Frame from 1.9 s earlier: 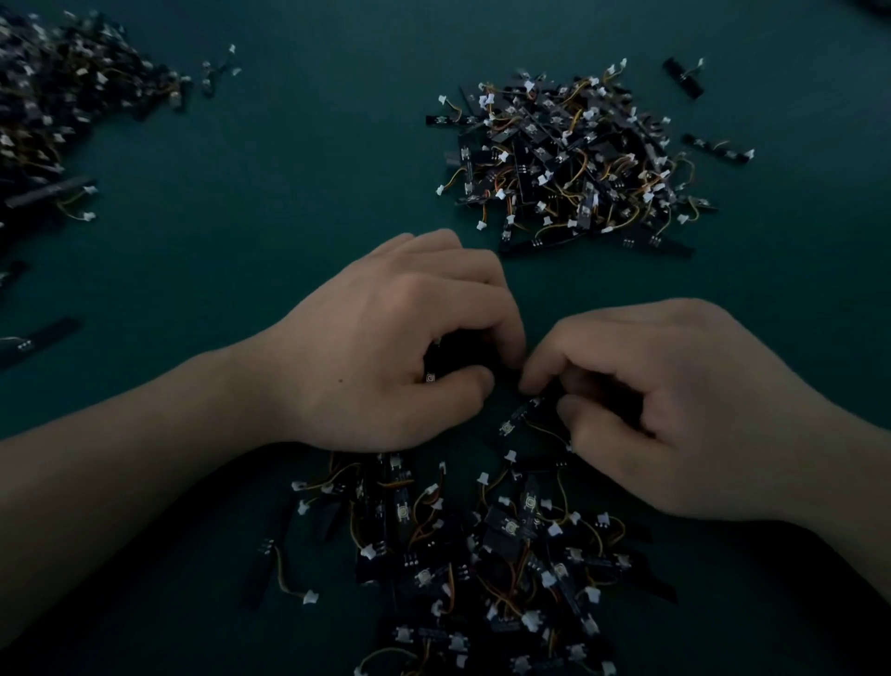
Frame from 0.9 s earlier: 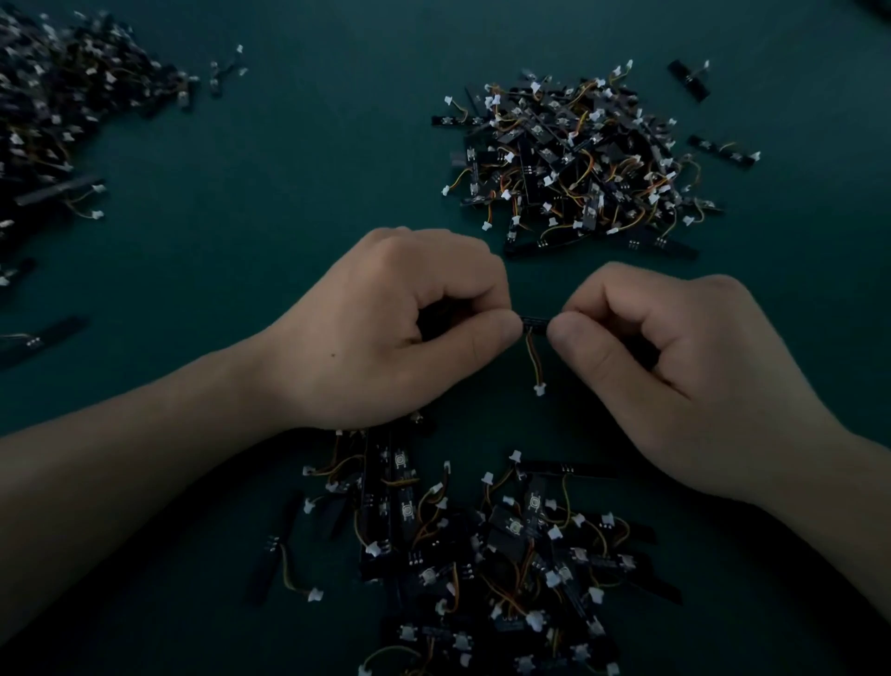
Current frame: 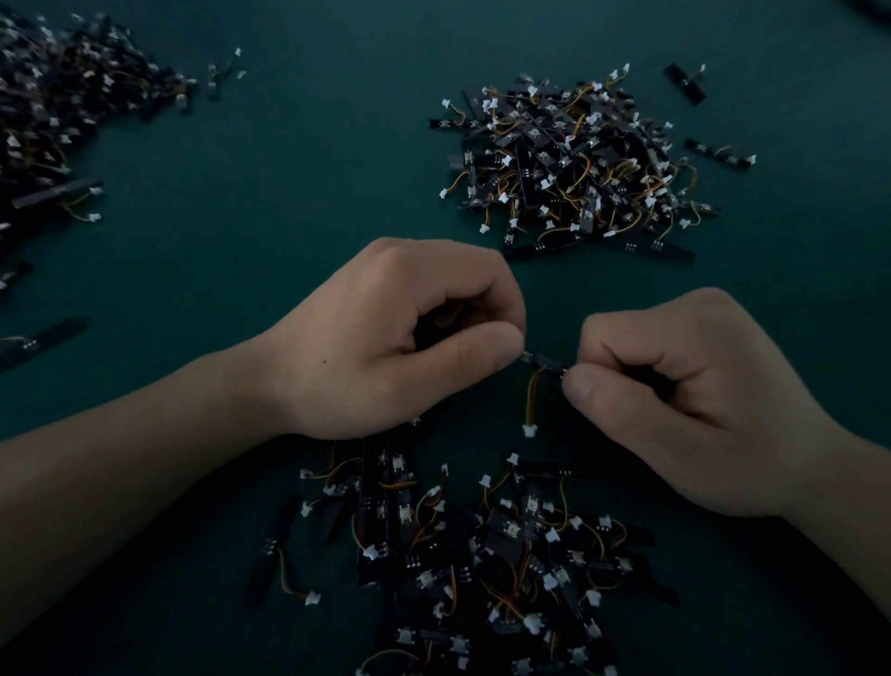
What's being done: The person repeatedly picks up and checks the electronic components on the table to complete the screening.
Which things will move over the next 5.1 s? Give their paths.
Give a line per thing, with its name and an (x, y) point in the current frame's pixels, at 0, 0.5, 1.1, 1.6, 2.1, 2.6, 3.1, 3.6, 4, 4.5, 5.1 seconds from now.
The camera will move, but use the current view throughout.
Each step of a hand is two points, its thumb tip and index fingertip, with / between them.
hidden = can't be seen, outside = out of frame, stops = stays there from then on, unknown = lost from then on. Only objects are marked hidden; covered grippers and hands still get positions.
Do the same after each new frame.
black circuit strip with wire and white plug: hidden hidden (515, 352) (540, 320) (537, 324) (538, 324) (534, 355) hidden hidden hidden hidden
black circuit strip with wire and white plug: hidden hidden hidden (506, 392) (506, 392) (506, 392) (506, 392) (511, 388) (533, 332) (534, 329) (539, 368)
left hand: (518, 320)/(502, 340) (430, 377)/(521, 363) (507, 338)/(498, 331) (513, 296)/(527, 262) (519, 312)/(501, 340) (510, 304)/(470, 338) (513, 321)/(465, 349) (512, 356)/(512, 355) (517, 286)/(522, 253) (510, 317)/(472, 340) (513, 341)/(467, 360)
right hand: (562, 358)/(619, 412) (563, 311)/(543, 333) (522, 368)/(513, 358) (566, 301)/(565, 318) (548, 312)/(535, 328) (564, 313)/(569, 376) (552, 348)/(604, 414) (553, 322)/(550, 342) (553, 318)/(556, 381) (560, 328)/(572, 390) (549, 361)/(625, 418)

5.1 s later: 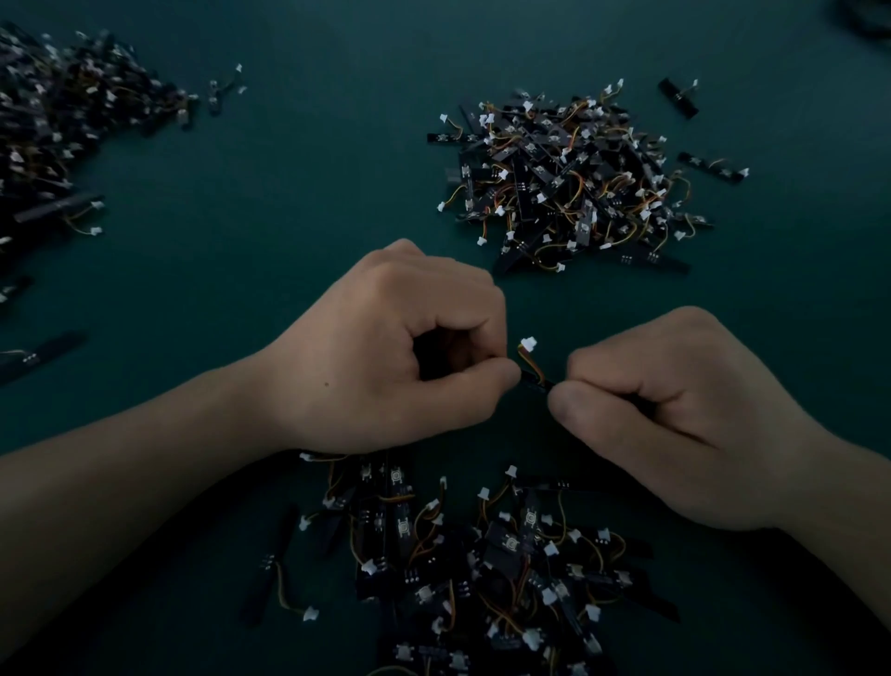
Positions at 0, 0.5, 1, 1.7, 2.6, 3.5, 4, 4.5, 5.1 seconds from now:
black circuit strip with wire and white plug: (536, 382) (661, 274) stops
black circuit strip with wire and white plug: hidden hidden hidden (504, 386) (556, 369) (535, 339) (539, 352) hidden hidden
black circuit strip with wire and white plug: hidden hidden hidden hidden (531, 411) (531, 411) (531, 411) (531, 411) (530, 364)
left hand: (510, 354)/(464, 373) (533, 496)/(534, 401) (519, 445)/(503, 438) (510, 318)/(495, 324) (518, 310)/(531, 294) (508, 330)/(476, 376) (515, 335)/(478, 364) (526, 417)/(542, 370) (543, 398)/(486, 391)
right hand: (546, 374)/(622, 430) (557, 334)/(536, 343) (551, 455)/(548, 438) (543, 378)/(538, 380) (587, 305)/(582, 357) (559, 320)/(569, 367) (561, 346)/(605, 398) (597, 281)/(563, 291) (549, 353)/(540, 365)

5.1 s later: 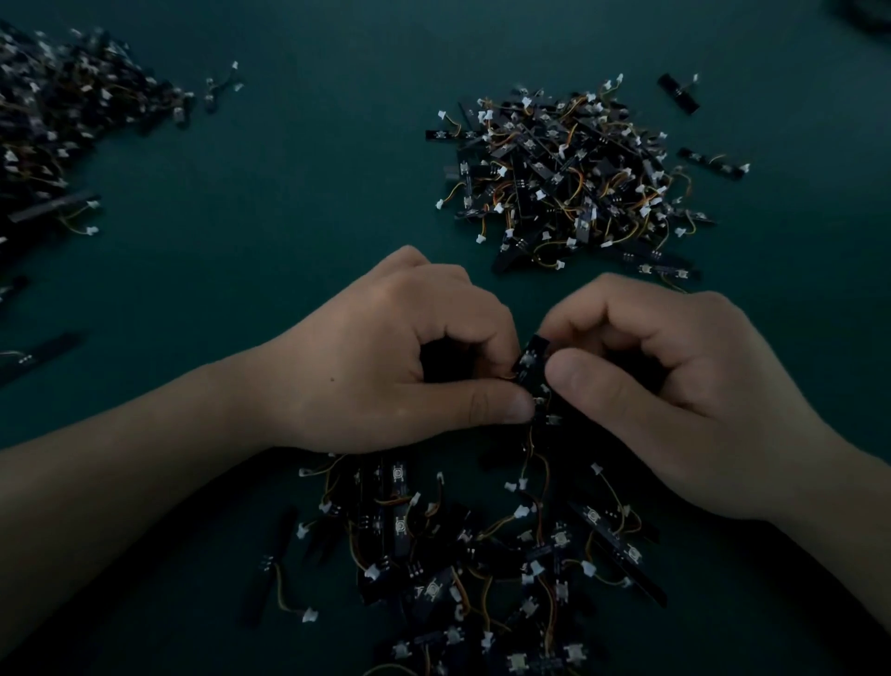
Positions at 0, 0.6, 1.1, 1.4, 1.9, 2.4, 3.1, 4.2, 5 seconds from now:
black circuit strip with wire and white plug: (530, 362) (547, 289) (536, 342) (537, 332) hidden hidden hidden hidden hidden
black circuit strip with wire and white plug: (546, 420) (546, 420) (546, 420) (546, 420) (534, 421) (522, 407) (548, 331) (533, 341) (569, 330)
left hand: (543, 396)/(486, 390) (516, 298)/(501, 268) (514, 325)/(480, 362) (515, 320)/(508, 331) (529, 454)/(513, 411) (516, 340)/(498, 367) (522, 328)/(515, 319) (515, 323)/(477, 354) (436, 325)/(501, 307)
right hand: (549, 351)/(540, 363) (582, 291)/(568, 310) (544, 330)/(564, 376) (556, 333)/(580, 386) (577, 307)/(541, 276) (586, 315)/(590, 400) (597, 309)/(572, 378) (552, 331)/(577, 387) (601, 314)/(639, 390)

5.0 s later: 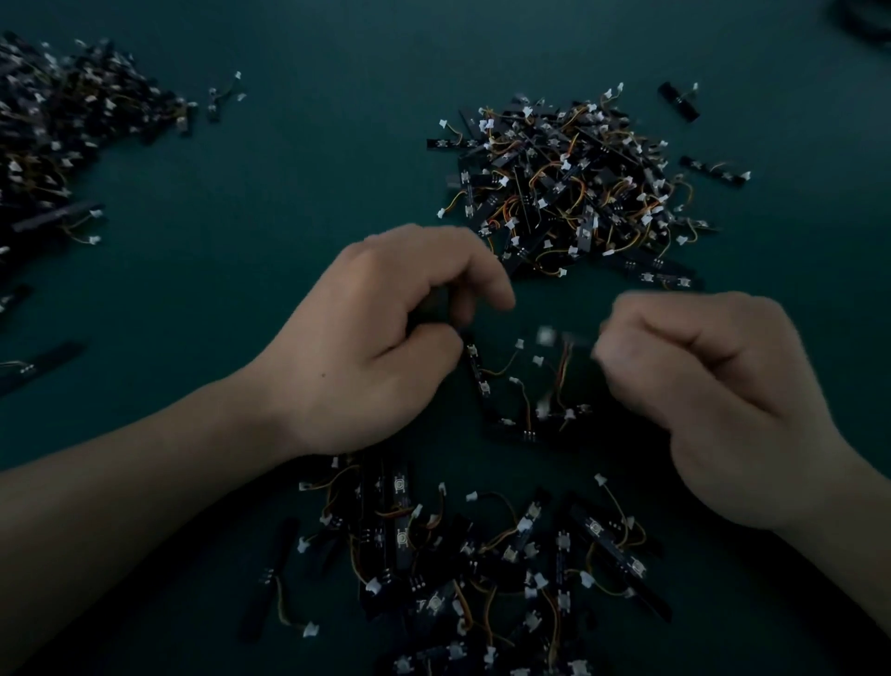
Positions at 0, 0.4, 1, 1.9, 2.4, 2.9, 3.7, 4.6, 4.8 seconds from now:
black circuit strip with wire and white plug: (479, 371) (490, 370) (527, 301) (528, 330) (527, 350) (714, 223) stops
black circuit strip with wire and white plug: (529, 435) (529, 435) (529, 435) (529, 435) (529, 435) (524, 457) (531, 366) (537, 354) (538, 357)
black circuit strip with wire and white plug: (562, 410) (562, 410) (562, 410) (562, 410) (562, 410) (551, 441) (498, 495) stops
left hand: (437, 334)/(502, 317) (469, 356)/(507, 352) (490, 277)/(501, 278) (505, 321)/(471, 342) (505, 342)/(470, 357) (525, 455)/(529, 424) (529, 379)/(481, 396) (516, 341)/(480, 380) (516, 339)/(483, 378)
right hand: (603, 324)/(642, 401) (590, 310)/(548, 297) (570, 322)/(559, 372) (547, 325)/(567, 376) (542, 348)/(593, 407) (610, 285)/(573, 230) (547, 351)/(558, 384) (547, 349)/(563, 390) (549, 352)/(595, 405)

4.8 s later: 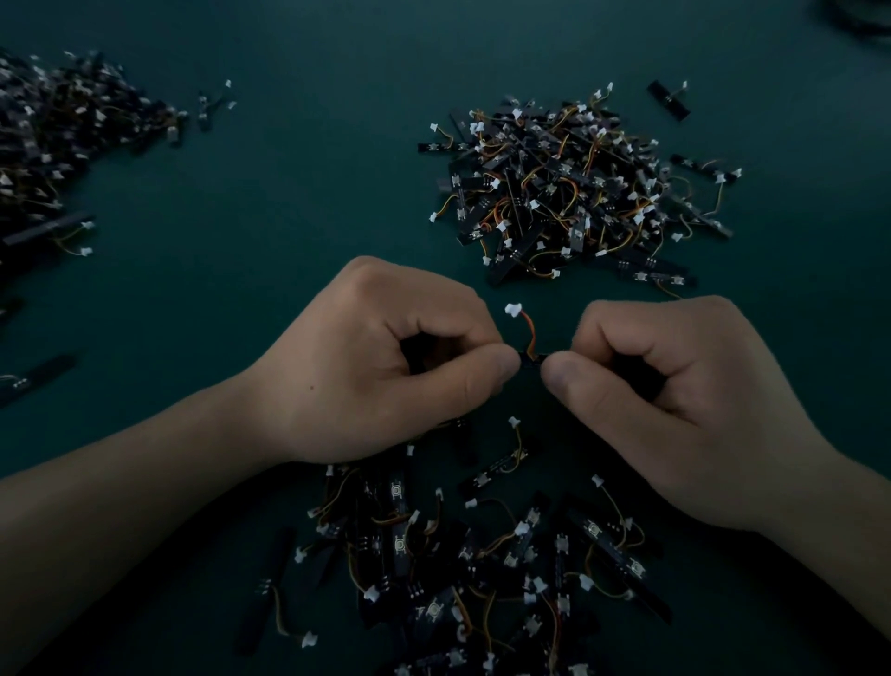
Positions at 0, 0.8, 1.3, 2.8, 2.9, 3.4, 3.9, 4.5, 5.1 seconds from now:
black circuit strip with wire and white plug: (532, 360) (588, 321) (624, 297) (624, 297) (624, 297) (624, 297) (624, 297) hidden hidden
black circuit strip with wire and white plug: (461, 432) (500, 388) (525, 359) (529, 358) (531, 358) (529, 368) (529, 369) (547, 283) (547, 283)
left hand: (510, 342)/(478, 381) (461, 427)/(517, 417) (513, 355)/(509, 338) (510, 345)/(482, 371) (510, 342)/(485, 371) (505, 354)/(483, 375) (501, 355)/(480, 379) (510, 371)/(527, 297) (466, 334)/(523, 276)
right hand: (543, 354)/(590, 407) (566, 329)/(531, 291) (529, 370)/(540, 396) (546, 348)/(566, 392) (548, 350)/(571, 396) (544, 359)/(573, 404) (541, 365)/(579, 410) (616, 274)/(591, 318) (564, 330)/(543, 379)

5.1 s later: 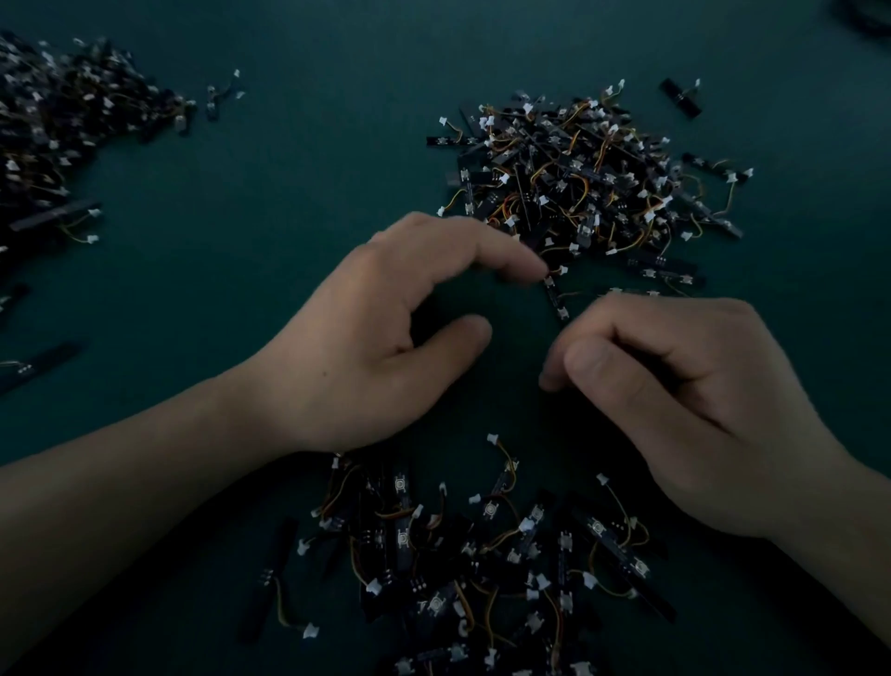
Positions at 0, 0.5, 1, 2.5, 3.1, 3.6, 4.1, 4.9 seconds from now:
black circuit strip with wire and white plug: (498, 495) (498, 495) (498, 495) (498, 495) (498, 495) (498, 495) (498, 495) (551, 388)
black circuit strip with wire and white plug: hidden hidden hidden (534, 400) (542, 348) (543, 361) (620, 189) hidden
left hand: (473, 329)/(532, 272) (481, 308)/(379, 346) (468, 278)/(485, 331) (525, 385)/(482, 414) (516, 334)/(476, 388) (516, 339)/(476, 390) (494, 295)/(507, 260) (526, 360)/(485, 387)
right hand: (573, 326)/(550, 376) (591, 309)/(558, 324) (535, 416)/(519, 417) (544, 370)/(545, 374) (564, 341)/(569, 387) (560, 351)/(579, 399) (600, 302)/(546, 347) (563, 361)/(568, 387)

